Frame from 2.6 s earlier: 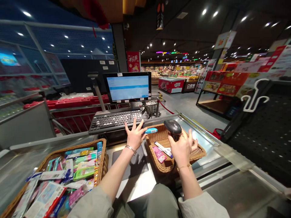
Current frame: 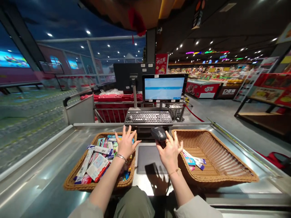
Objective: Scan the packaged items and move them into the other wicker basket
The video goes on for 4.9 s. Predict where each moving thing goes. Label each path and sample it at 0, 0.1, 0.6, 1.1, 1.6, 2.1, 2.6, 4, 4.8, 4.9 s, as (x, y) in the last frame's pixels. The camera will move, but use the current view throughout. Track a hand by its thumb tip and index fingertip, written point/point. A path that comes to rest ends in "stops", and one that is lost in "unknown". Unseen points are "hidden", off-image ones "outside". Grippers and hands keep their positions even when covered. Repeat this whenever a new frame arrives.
black handheld barcode scanner: (159, 134) (155, 135) (145, 138) (140, 139) (139, 139) (141, 139) (142, 139) (143, 138) stops
slim white and navy package: (103, 150) (103, 150) (103, 150) (104, 151) (105, 149) (107, 145) (108, 141) (134, 129) (137, 128) (138, 127)
left hand: (139, 139)/(136, 131) (134, 140)/(132, 132) (110, 147)/(110, 139) (98, 154)/(102, 145) (101, 151)/(103, 145) (103, 148)/(104, 141) (106, 144)/(105, 139) (130, 133)/(129, 130) (133, 131)/(131, 128) (133, 131)/(132, 128)
right hand: (159, 141)/(161, 140) (155, 142)/(158, 141) (145, 144)/(147, 144) (141, 146)/(142, 144) (140, 146)/(141, 143) (141, 146)/(143, 143) (143, 145)/(145, 143) (145, 146)/(145, 142) (147, 147)/(147, 143) (148, 147)/(148, 143)

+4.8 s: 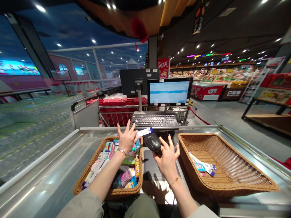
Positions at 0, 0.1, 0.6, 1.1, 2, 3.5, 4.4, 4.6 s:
black handheld barcode scanner: (152, 142) (153, 142) (158, 141) (171, 139) (197, 140) (239, 147) (202, 140) (190, 139)
slim white and navy package: (145, 132) (145, 131) (149, 131) (158, 130) (177, 133) (208, 165) stops
left hand: (140, 135)/(139, 132) (141, 135)/(139, 132) (145, 134)/(143, 131) (153, 133)/(152, 131) (172, 135)/(172, 132) (196, 144)/(202, 142) (176, 143)/(177, 135) (169, 144)/(169, 136)
right hand: (156, 151)/(155, 147) (157, 151)/(156, 147) (161, 149)/(161, 145) (173, 147)/(173, 143) (197, 147)/(199, 141) (234, 153)/(236, 154) (200, 148)/(204, 144) (190, 148)/(193, 143)

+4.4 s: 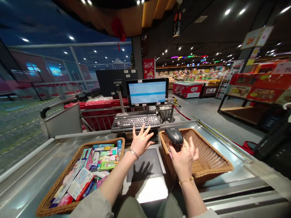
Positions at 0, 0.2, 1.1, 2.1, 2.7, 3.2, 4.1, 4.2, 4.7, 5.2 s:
black handheld barcode scanner: (174, 136) (164, 137) (134, 144) (127, 149) (128, 149) (129, 149) (129, 149) (130, 149) (132, 148) (132, 147)
flat teal and pink carded package: hidden hidden hidden hidden hidden hidden (93, 169) (94, 169) (95, 170) (96, 161)
left hand: (153, 142)/(154, 134) (147, 144)/(147, 136) (113, 154)/(114, 146) (97, 168)/(93, 157) (85, 156)/(81, 159) (93, 148)/(89, 150) (91, 154)/(84, 164) (88, 158)/(80, 165) (84, 167)/(94, 155) (86, 166)/(90, 157)
right hand: (172, 144)/(176, 140) (163, 145)/(167, 140) (135, 152)/(137, 150) (128, 156)/(130, 152) (129, 157)/(130, 153) (130, 156)/(132, 153) (130, 157)/(131, 154) (131, 157)/(132, 154) (132, 156)/(134, 151) (133, 155)/(135, 151)

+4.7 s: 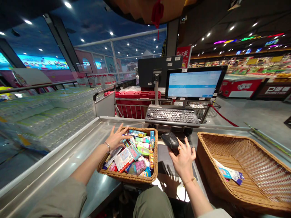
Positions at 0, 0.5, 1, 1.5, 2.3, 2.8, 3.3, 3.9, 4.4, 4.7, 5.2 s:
black handheld barcode scanner: (170, 140) (170, 140) (172, 139) (173, 140) (175, 142) (175, 143) (183, 140) (216, 140) (258, 146) (281, 153) outside
flat teal and pink carded package: (132, 150) (133, 143) (143, 135) (156, 131) (163, 130) (164, 130) (167, 129) (183, 128) (203, 134) (215, 141) (239, 180)
left hand: (124, 145)/(132, 137) (126, 144)/(129, 138) (136, 137)/(137, 133) (150, 136)/(150, 130) (158, 134)/(157, 128) (158, 133)/(158, 127) (162, 133)/(161, 127) (179, 133)/(178, 126) (199, 137)/(199, 130) (209, 141)/(213, 135) (226, 148)/(240, 142)
right hand: (171, 148)/(172, 145) (172, 148)/(173, 145) (173, 148)/(174, 145) (176, 149)/(176, 146) (178, 151)/(178, 146) (179, 152)/(178, 147) (185, 150)/(186, 146) (215, 149)/(218, 144) (253, 155)/(258, 152) (273, 159)/(278, 158) outside

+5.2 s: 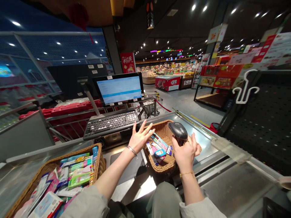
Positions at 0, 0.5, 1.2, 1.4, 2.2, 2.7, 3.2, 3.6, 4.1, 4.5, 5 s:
black handheld barcode scanner: (178, 131) (161, 132) (124, 142) (118, 146) (109, 152) (109, 152) (106, 154) (101, 158) (99, 160) (100, 161) (104, 158)
small lime green pack: (79, 180) (79, 180) (79, 180) (79, 180) (79, 180) (79, 182) (71, 169) (80, 157) (85, 152) (87, 151) (90, 150)
left hand: (150, 139)/(155, 131) (136, 141)/(137, 131) (88, 165)/(87, 152) (80, 173)/(79, 159) (74, 196)/(79, 179) (75, 190)/(79, 180) (65, 175)/(69, 171) (77, 162)/(80, 158) (81, 158)/(84, 153) (83, 156)/(86, 151) (86, 155)/(89, 150)
right hand: (174, 137)/(177, 137) (158, 139)/(163, 134) (123, 152)/(127, 144) (118, 155)/(121, 148) (108, 161)/(112, 155) (109, 162)/(112, 157) (107, 163)/(109, 157) (103, 167)/(103, 161) (103, 169)/(102, 163) (104, 169)/(103, 162) (108, 167)/(107, 160)

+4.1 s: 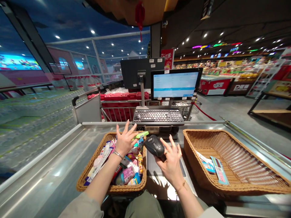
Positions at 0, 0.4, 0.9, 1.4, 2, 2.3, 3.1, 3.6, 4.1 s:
black handheld barcode scanner: (154, 146) (155, 146) (159, 145) (174, 140) (202, 138) (219, 140) (252, 148) (232, 143) (193, 139)
small lime green pack: (142, 134) (143, 133) (145, 134) (152, 132) (172, 133) (182, 135) (210, 145) (201, 155) (201, 155)
left hand: (137, 138)/(139, 134) (139, 137)/(140, 133) (142, 137)/(143, 133) (149, 135)/(151, 132) (170, 135)/(172, 132) (181, 137)/(184, 133) (211, 147)/(216, 141) (197, 140)/(198, 132) (175, 145)/(174, 136)
right hand: (158, 155)/(156, 149) (159, 155)/(157, 149) (163, 155)/(161, 148) (175, 149)/(177, 143) (201, 148)/(204, 148) (217, 150)/(219, 153) (247, 157)/(251, 157) (232, 153)/(234, 154) (195, 148)/(197, 146)

